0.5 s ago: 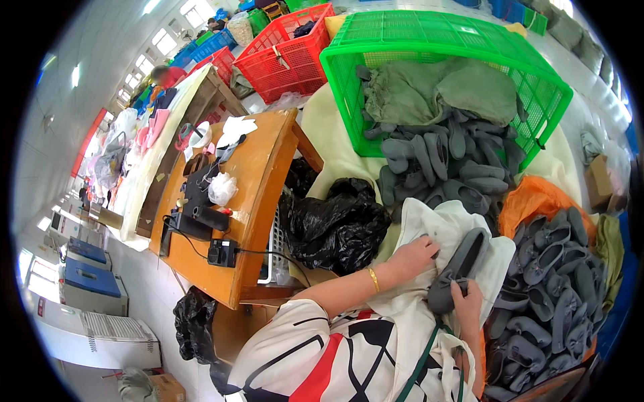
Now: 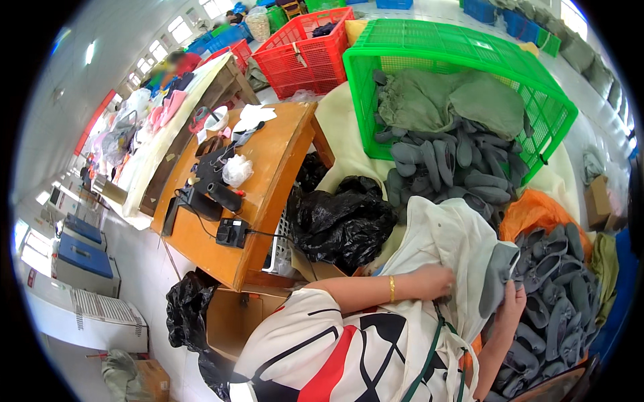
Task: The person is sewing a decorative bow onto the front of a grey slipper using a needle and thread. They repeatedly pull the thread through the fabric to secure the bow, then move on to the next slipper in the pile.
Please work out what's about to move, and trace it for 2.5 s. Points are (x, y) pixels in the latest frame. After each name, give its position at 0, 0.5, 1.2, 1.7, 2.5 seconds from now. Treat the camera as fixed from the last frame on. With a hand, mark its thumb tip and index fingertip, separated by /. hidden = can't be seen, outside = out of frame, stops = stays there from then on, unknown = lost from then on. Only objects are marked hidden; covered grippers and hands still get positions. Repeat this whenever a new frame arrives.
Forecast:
grey slipper with bow: (497, 276) (455, 278) (456, 287) (458, 288) (461, 284)
right hand: (506, 282)/(504, 279) (455, 296)/(459, 298) (533, 382)/(530, 381) (504, 344)/(504, 340) (454, 311)/(452, 304)

